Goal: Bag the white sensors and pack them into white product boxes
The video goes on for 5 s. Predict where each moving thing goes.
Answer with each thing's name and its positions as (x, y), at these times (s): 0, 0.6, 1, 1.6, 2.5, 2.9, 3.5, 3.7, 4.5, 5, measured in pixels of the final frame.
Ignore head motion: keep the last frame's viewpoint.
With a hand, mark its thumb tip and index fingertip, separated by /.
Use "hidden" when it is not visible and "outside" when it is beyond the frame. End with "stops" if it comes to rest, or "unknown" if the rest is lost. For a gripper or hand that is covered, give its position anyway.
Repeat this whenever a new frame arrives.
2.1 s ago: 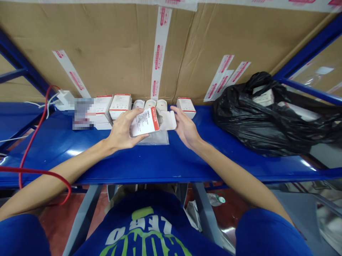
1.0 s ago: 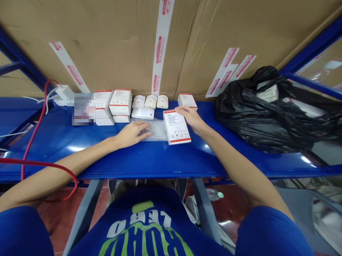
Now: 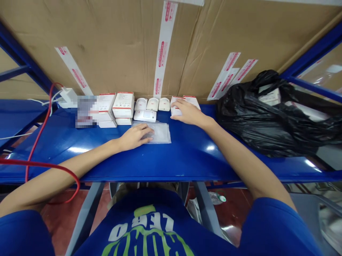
white sensor: (145, 116) (144, 115) (158, 113) (177, 109) (180, 118) (170, 127) (162, 125) (159, 124) (153, 131) (156, 127)
clear plastic bag: (154, 133) (154, 133) (154, 133) (155, 132) (154, 130) (155, 130) (155, 127) (156, 125) (154, 131) (157, 127)
left hand: (151, 138)/(153, 135) (152, 137)/(153, 135) (153, 135)/(151, 135) (151, 131)/(150, 133) (149, 129)/(148, 132) (152, 127)/(151, 132) (158, 136)/(151, 123) (156, 135)/(150, 120) (156, 136)/(156, 122) (153, 137)/(154, 118)
right hand: (170, 119)/(167, 109) (147, 121)/(142, 114) (156, 118)/(155, 107) (173, 112)/(173, 102) (178, 124)/(174, 113) (168, 134)/(164, 120) (168, 128)/(163, 110) (168, 120)/(162, 118) (160, 128)/(163, 132) (164, 124)/(167, 127)

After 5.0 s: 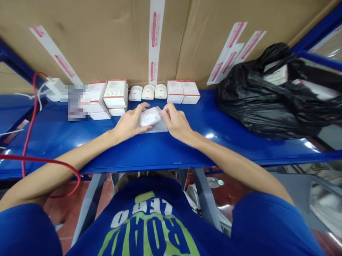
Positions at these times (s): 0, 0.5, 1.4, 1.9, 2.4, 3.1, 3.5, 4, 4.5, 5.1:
white product box with red stripe: (116, 93) (116, 93) (116, 93) (117, 92) (119, 93) (145, 118) (146, 116) (143, 109) stops
white sensor: (150, 117) (146, 114) (153, 115) (155, 110) (155, 111) (175, 93) (178, 93) (177, 104) (166, 101) hidden
clear plastic bag: (152, 117) (153, 111) (153, 115) (154, 110) (154, 111) (174, 93) (177, 93) (176, 104) (167, 101) hidden
left hand: (149, 127)/(148, 107) (144, 124)/(142, 101) (150, 123)/(147, 101) (129, 103)/(124, 91) (127, 102)/(128, 87) (138, 126)/(146, 110) (145, 126)/(148, 106) (144, 121)/(143, 100) (145, 120)/(144, 99) (147, 123)/(143, 99)
right hand: (159, 113)/(162, 116) (168, 103)/(169, 108) (151, 118)/(152, 101) (155, 115)/(158, 100) (155, 115)/(158, 101) (173, 100)/(181, 79) (175, 98)/(182, 82) (171, 115)/(172, 100) (166, 101)/(166, 93) (161, 112)/(156, 100)

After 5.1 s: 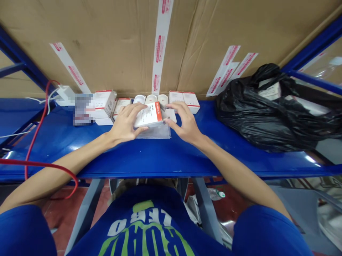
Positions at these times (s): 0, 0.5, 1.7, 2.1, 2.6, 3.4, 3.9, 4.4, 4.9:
white product box with red stripe: (148, 116) (149, 116) (156, 128) (162, 125) (161, 122) (194, 94) stops
white sensor: (163, 100) (163, 100) (163, 100) (163, 100) (163, 100) (163, 100) (161, 100) (161, 103) (159, 107)
left hand: (149, 130)/(146, 108) (149, 131)/(147, 108) (153, 133)/(154, 117) (148, 133)/(149, 127) (144, 130)/(146, 126) (139, 118)/(141, 115) (110, 105)/(108, 94) (116, 103)/(111, 91) (151, 137)/(154, 132)
right hand: (163, 120)/(159, 109) (166, 113)/(163, 103) (161, 115)/(157, 112) (165, 117)/(164, 105) (155, 138)/(149, 127) (173, 103)/(170, 94) (163, 107)/(157, 100) (160, 109)/(157, 101) (158, 116)/(157, 103)

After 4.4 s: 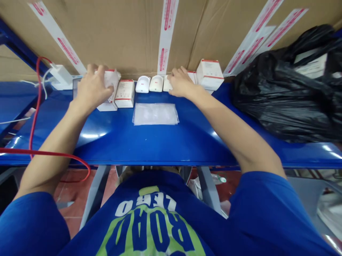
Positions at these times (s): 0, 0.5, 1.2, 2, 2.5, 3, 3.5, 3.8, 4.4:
white sensor: (169, 83) (167, 89) (169, 111) (183, 100) (191, 93) (190, 93) (196, 94) (192, 100) (194, 101)
clear plastic bag: (156, 114) (156, 114) (156, 114) (159, 117) (161, 119) (162, 117) (161, 115) stops
left hand: (116, 84)/(109, 69) (157, 123)/(160, 118) (155, 119)/(156, 118) (160, 116)/(161, 118) (154, 115)/(155, 117) (154, 116)/(155, 118) (153, 115)/(154, 118) (164, 119)/(160, 116) (159, 112)/(161, 115)
right hand: (165, 93)/(163, 83) (164, 100)/(163, 85) (175, 112)/(159, 109) (177, 110)/(180, 96) (181, 99)/(184, 87) (181, 101)/(183, 86) (186, 102)/(185, 91) (183, 108)/(182, 98) (185, 109)/(183, 99)

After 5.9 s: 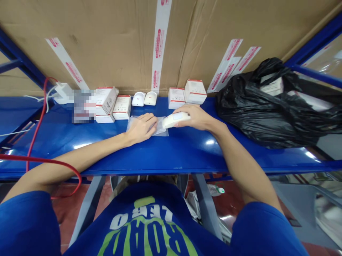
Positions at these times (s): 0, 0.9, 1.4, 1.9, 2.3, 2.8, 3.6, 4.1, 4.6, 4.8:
white sensor: (176, 119) (166, 122) (165, 117) (161, 116) (161, 115) (160, 117) (158, 119) (158, 120) (159, 115) (157, 116)
clear plastic bag: (154, 126) (152, 124) (153, 120) (153, 119) (154, 116) (153, 118) (152, 120) (153, 120) (154, 115) (154, 117)
left hand: (155, 123)/(156, 126) (161, 127)/(160, 117) (162, 128)/(156, 111) (162, 130)/(157, 111) (162, 127)/(157, 109) (160, 127)/(156, 109) (162, 129)/(158, 112) (163, 132)/(161, 110) (159, 126)/(158, 105) (161, 126)/(159, 107)
right hand: (173, 126)/(169, 119) (162, 129)/(157, 116) (165, 121)/(162, 107) (165, 116)/(164, 117) (166, 113)/(165, 115) (165, 112)/(165, 115) (160, 119)/(162, 118) (159, 118)/(160, 117) (164, 112)/(161, 115) (163, 114)/(157, 117)

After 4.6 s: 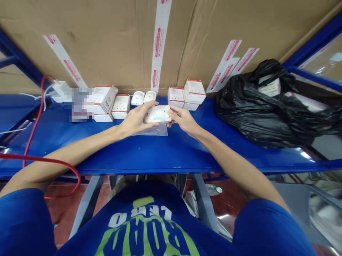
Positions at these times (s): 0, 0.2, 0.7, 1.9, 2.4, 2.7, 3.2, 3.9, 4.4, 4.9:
white product box with red stripe: (103, 100) (103, 100) (103, 100) (103, 100) (103, 100) (103, 100) (103, 100) (103, 100) (137, 115) (140, 115)
white sensor: (158, 114) (156, 116) (155, 115) (151, 117) (151, 114) (149, 114) (153, 116) (158, 115) (174, 102) (168, 110)
clear plastic bag: (153, 114) (153, 116) (155, 116) (158, 114) (159, 111) (156, 112) (153, 117) (157, 115) (172, 102) (167, 110)
left hand: (158, 125)/(157, 104) (160, 126)/(158, 106) (162, 124)/(160, 106) (152, 128)/(150, 103) (149, 127)/(145, 102) (146, 125)/(144, 101) (147, 126)/(150, 105) (115, 94)/(107, 80) (132, 125)/(141, 99) (134, 127)/(146, 106)
right hand: (163, 111)/(160, 115) (162, 113)/(156, 116) (159, 118)/(163, 120) (171, 108)/(173, 112) (177, 104)/(173, 109) (175, 101)/(174, 107) (152, 125)/(152, 105) (157, 120)/(164, 107) (174, 108)/(181, 94) (165, 117)/(168, 101)

